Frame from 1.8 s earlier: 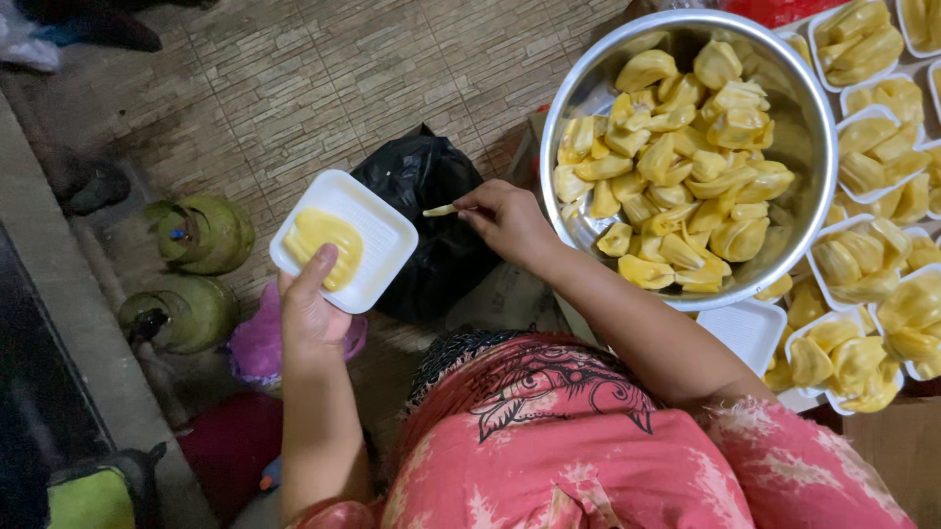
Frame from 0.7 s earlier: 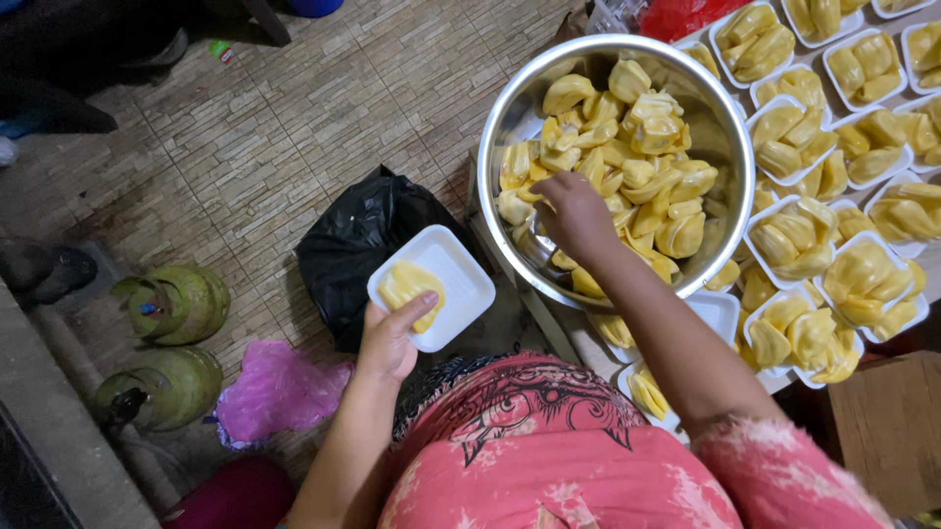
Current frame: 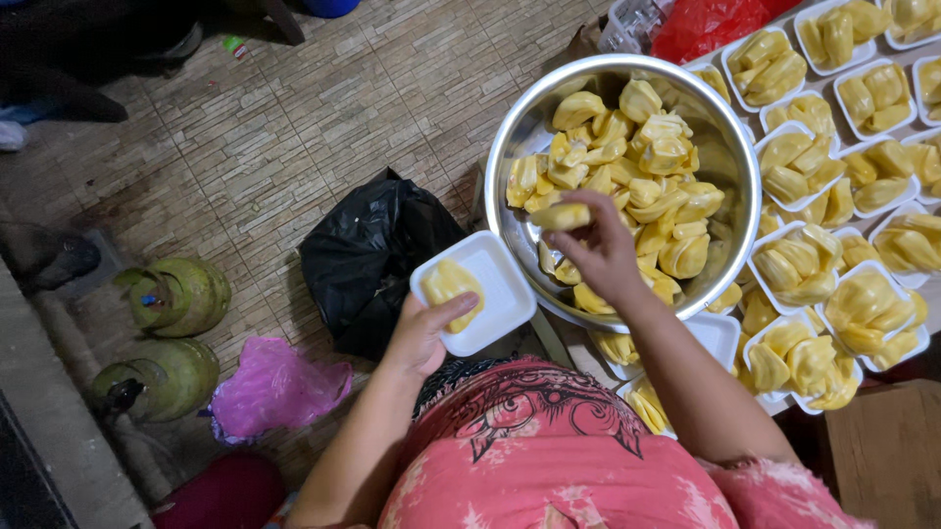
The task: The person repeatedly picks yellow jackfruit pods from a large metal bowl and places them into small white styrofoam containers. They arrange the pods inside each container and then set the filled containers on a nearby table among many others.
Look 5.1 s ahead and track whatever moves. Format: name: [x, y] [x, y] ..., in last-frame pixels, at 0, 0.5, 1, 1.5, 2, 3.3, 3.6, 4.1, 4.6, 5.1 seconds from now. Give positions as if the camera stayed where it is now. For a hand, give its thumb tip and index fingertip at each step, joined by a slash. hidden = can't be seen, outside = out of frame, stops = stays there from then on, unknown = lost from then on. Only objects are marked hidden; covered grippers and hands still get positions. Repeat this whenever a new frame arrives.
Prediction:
white styrofoam tray: [473, 292] [491, 278] [466, 284] [447, 293] [455, 296] [471, 305] [413, 287] [423, 299] [445, 312] [473, 320]
yellow jackfruit pod: [450, 291] [471, 276] [446, 283] [421, 294] [430, 290] [448, 295] [386, 279] [398, 290] [421, 301] [452, 308]
yellow jackfruit pod: [560, 216] [512, 268] [482, 257] [462, 274] [472, 274] [491, 290] [431, 265] [443, 281] [465, 295] [496, 302]
yellow jackfruit pod: hidden hidden hidden [555, 182] [547, 212] [485, 339] [432, 318] [441, 330] [462, 344] [490, 352]
yellow jackfruit pod: [594, 300] [594, 300] [594, 300] [594, 300] [594, 300] [594, 300] [594, 300] [594, 300] [594, 300] [576, 283]
left hand: [481, 302]/[464, 268] [510, 290]/[494, 247] [486, 295]/[468, 256] [459, 303]/[442, 264] [458, 290]/[449, 263] [475, 310]/[440, 270] [416, 289]/[380, 258] [427, 303]/[391, 271] [449, 317]/[413, 278] [480, 325]/[443, 283]
right hand: [544, 236]/[564, 193] [532, 290]/[528, 265] [500, 287]/[484, 285] [555, 219]/[546, 195] [555, 235]/[546, 205] [524, 276]/[527, 274] [511, 317]/[508, 312] [625, 288]/[624, 261] [629, 294]/[602, 279] [583, 298]/[579, 268]

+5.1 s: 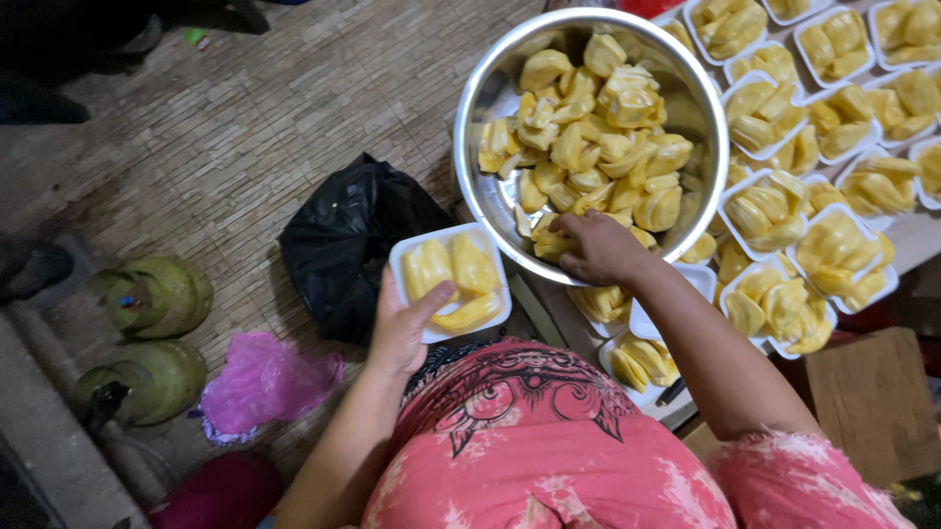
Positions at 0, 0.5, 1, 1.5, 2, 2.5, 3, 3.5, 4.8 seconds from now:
white styrofoam tray: [450, 282] [464, 271] [461, 263] [461, 261] [481, 251] [495, 231] [494, 248] [512, 257] [515, 274]
yellow jackfruit pod: [428, 272] [441, 260] [439, 254] [439, 253] [459, 241] [468, 227] [462, 242] [479, 245] [491, 260]
yellow jackfruit pod: [472, 263] [485, 250] [482, 243] [484, 241] [504, 231] [512, 204] [512, 223] [533, 235] hidden
yellow jackfruit pod: [469, 313] [482, 299] [482, 291] [484, 289] [502, 281] [504, 284] [507, 287] [521, 301] [527, 313]
yellow jackfruit pod: hidden hidden hidden [566, 147] [585, 168] [506, 235] [493, 252] [503, 259] [535, 249]
left hand: [456, 285]/[418, 248] [467, 267]/[430, 240] [470, 262]/[430, 237] [472, 260]/[430, 234] [492, 249]/[450, 221] [483, 231]/[456, 214] [476, 246]/[450, 222] [483, 246]/[473, 217] [524, 285]/[485, 235]
right hand: [562, 260]/[556, 232] [551, 262]/[553, 220] [568, 245]/[571, 227] [557, 155]/[570, 132] [622, 157]/[592, 150] [497, 252]/[523, 222] [510, 283]/[522, 254] [543, 274]/[547, 250] [530, 256]/[527, 215]

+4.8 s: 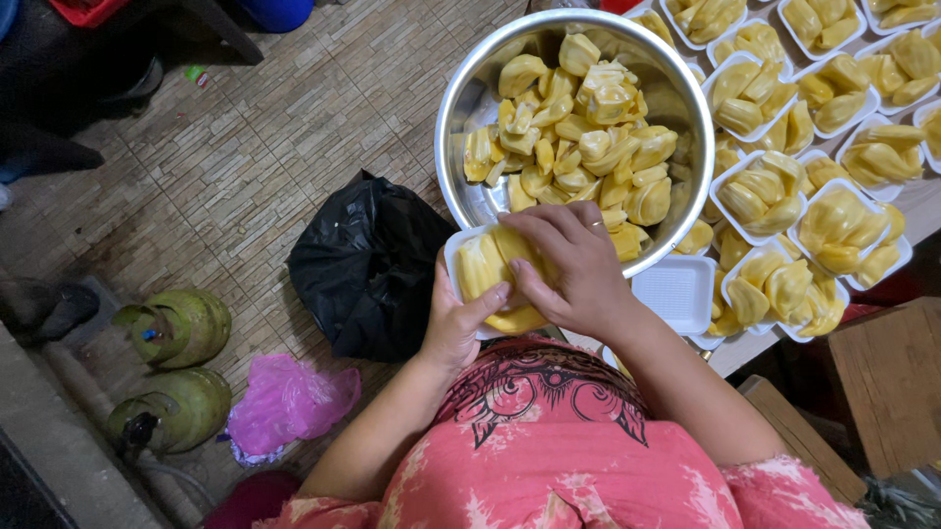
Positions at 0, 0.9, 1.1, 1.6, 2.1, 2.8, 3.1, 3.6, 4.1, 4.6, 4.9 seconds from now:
white styrofoam tray: [501, 279] [499, 283] [507, 284] [511, 286] [649, 272] [849, 143] [808, 144] [812, 143] [837, 132] stops
white styrofoam tray: [673, 294] [673, 294] [673, 294] [673, 294] [673, 294] [673, 294] [673, 294] [673, 294] [673, 294] [672, 298] [713, 296]
yellow jackfruit pod: [476, 267] [472, 270] [477, 270] [486, 280] [628, 258] [837, 124] [794, 131] [799, 128] [826, 117] stops
yellow jackfruit pod: hidden hidden hidden [553, 268] [707, 267] [897, 144] [854, 138] [855, 137] [874, 126] stops
yellow jackfruit pod: [516, 317] [513, 320] [509, 322] [522, 323] [652, 309] [841, 168] [805, 169] [811, 163] [838, 152] stops
yellow jackfruit pod: [512, 254] [507, 268] [511, 268] [527, 269] [682, 260] [881, 132] [838, 132] [839, 130] [857, 120] stops
left hand: [510, 289]/[469, 243] [501, 284]/[467, 242] [496, 275]/[474, 244] [464, 252]/[506, 235] [635, 223]/[652, 218] [615, 291]/[623, 276] [555, 312]/[574, 290] [559, 311]/[575, 291] [556, 315]/[570, 291] [572, 307]/[573, 287] [547, 306]/[539, 282]
right hand: [508, 262]/[501, 222] [509, 282]/[488, 247] [498, 294]/[502, 244] [609, 305]/[574, 223] [702, 309]/[704, 278] [873, 175]/[884, 160] [841, 170]/[845, 158] [842, 170]/[857, 163] [852, 188]/[870, 173] [689, 267]/[689, 263] [740, 280]/[742, 266]

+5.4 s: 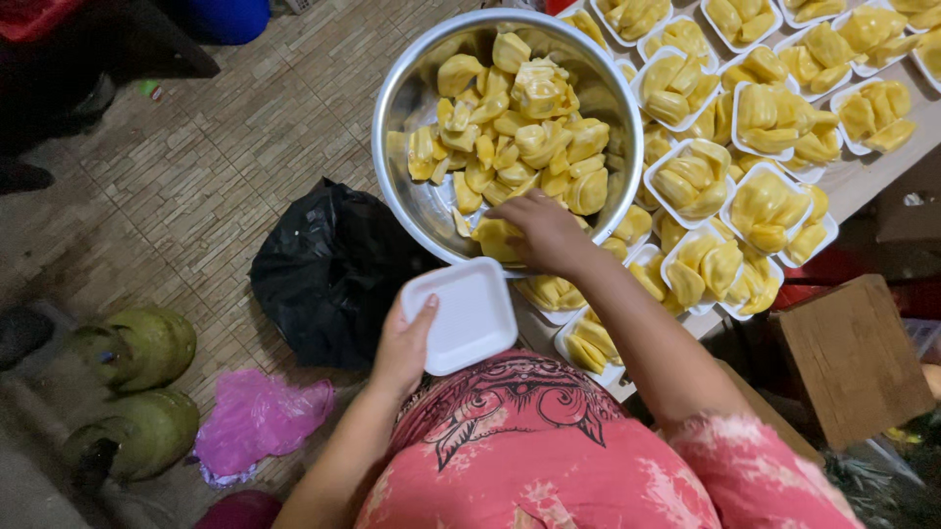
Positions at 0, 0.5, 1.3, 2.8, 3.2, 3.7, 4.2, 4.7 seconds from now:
white styrofoam tray: [459, 314] [403, 303] [462, 248] [449, 255] [468, 253] [471, 258] [474, 256] [463, 253]
yellow jackfruit pod: [498, 238] [489, 230] [453, 256] [436, 262] [456, 260] [461, 267] [466, 266] [455, 265]
large yellow jackfruit pod: [588, 191] [588, 191] [588, 191] [585, 193] [559, 197] [500, 232] [502, 228] [495, 234]
left hand: [436, 296]/[434, 276] [368, 287]/[374, 276] [444, 241]/[442, 225] [463, 278]/[416, 238] [479, 278]/[430, 235] [489, 281]/[430, 232] [493, 288]/[434, 229] [480, 282]/[429, 229]
right hand: [509, 243]/[489, 218] [502, 248]/[498, 244] [459, 263]/[466, 239] [578, 178]/[579, 132] [574, 202]/[566, 162] [503, 240]/[511, 202] [506, 257]/[527, 216] [503, 265]/[512, 233]

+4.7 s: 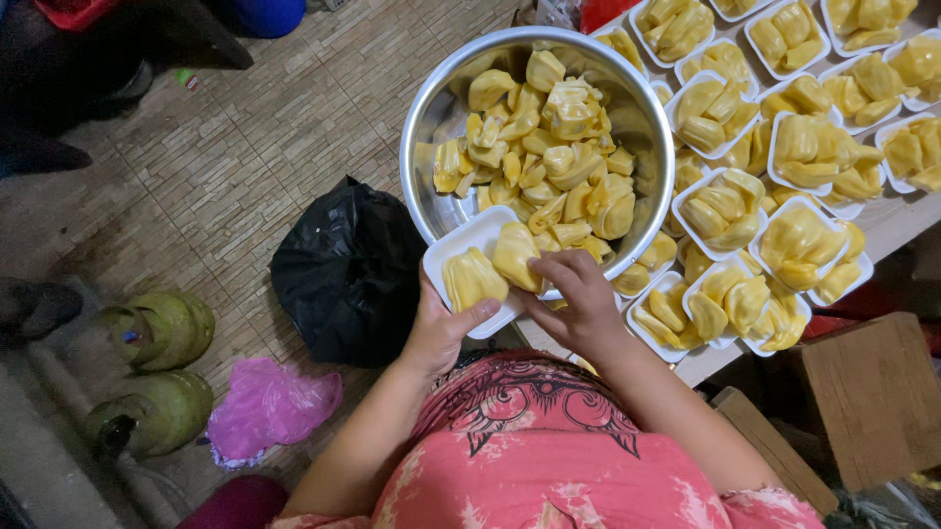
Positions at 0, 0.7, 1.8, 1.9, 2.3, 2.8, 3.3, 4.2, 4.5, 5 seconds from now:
white styrofoam tray: [482, 272] [504, 296] [495, 277] [490, 272] [492, 266] [500, 280] [509, 286] [511, 283] [506, 287] [500, 283]
yellow jackfruit pod: [473, 281] [489, 297] [480, 284] [475, 279] [477, 284] [487, 299] [492, 305] [508, 290] [498, 293] [490, 298]
large yellow jackfruit pod: [516, 256] [532, 266] [521, 252] [520, 250] [533, 269] [525, 269] [520, 264] [543, 251] [537, 264] [512, 258]
left hand: [497, 303]/[449, 246] [501, 324]/[471, 254] [496, 311]/[466, 248] [495, 303]/[463, 245] [495, 314]/[451, 238] [503, 333]/[463, 249] [502, 338]/[468, 253] [508, 324]/[470, 248] [513, 306]/[477, 251] [513, 306]/[470, 248]
right hand: [522, 288]/[534, 259] [521, 290]/[515, 244] [520, 284]/[503, 250] [526, 275]/[505, 256] [531, 304]/[571, 252] [538, 300]/[551, 280] [528, 297]/[541, 263] [544, 248]/[555, 221] [557, 236]/[547, 240] [525, 253]/[525, 229]

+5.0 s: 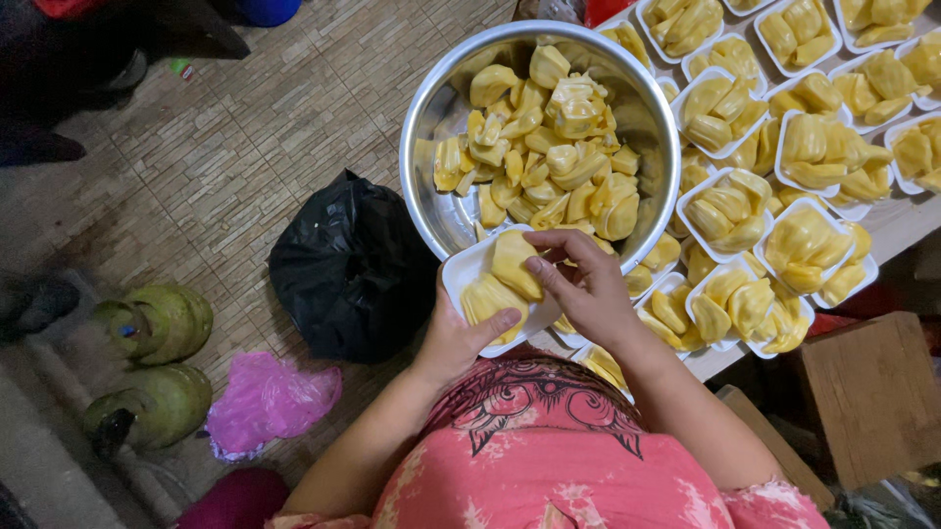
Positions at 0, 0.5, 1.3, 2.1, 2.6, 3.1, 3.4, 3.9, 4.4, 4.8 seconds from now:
white styrofoam tray: [503, 289] [505, 295] [502, 293] [488, 271] [490, 264] [486, 278] [475, 285] [467, 281] [471, 278] [405, 290]
yellow jackfruit pod: [493, 304] [491, 303] [477, 288] [461, 269] [467, 259] [464, 274] [450, 281] [444, 279] [447, 273] [380, 291]
large yellow jackfruit pod: [516, 264] [527, 280] [525, 281] [508, 247] [514, 239] [509, 252] [492, 258] [484, 253] [490, 250] [418, 262]
yellow jackfruit pod: hidden hidden hidden [606, 211] [501, 306] [488, 309] [490, 312] [486, 309] [488, 303] [425, 315]
yellow jackfruit pod: hidden hidden hidden hidden hidden hidden hidden [572, 131] [561, 166] [564, 174]
left hand: [517, 313]/[473, 253] [506, 297]/[475, 254] [487, 298]/[469, 255] [441, 261]/[451, 231] [451, 250]/[454, 221] [455, 265]/[454, 235] [433, 275]/[435, 250] [426, 272]/[426, 245] [434, 263]/[433, 237] [359, 286]/[364, 258]
right hand: [529, 259]/[530, 234] [503, 338]/[509, 248] [506, 352]/[508, 252] [587, 190]/[595, 173] [524, 313]/[514, 301] [503, 334]/[490, 329] [584, 176]/[590, 154] [556, 148]/[563, 123] [550, 180]/[541, 143] [510, 238]/[484, 219]

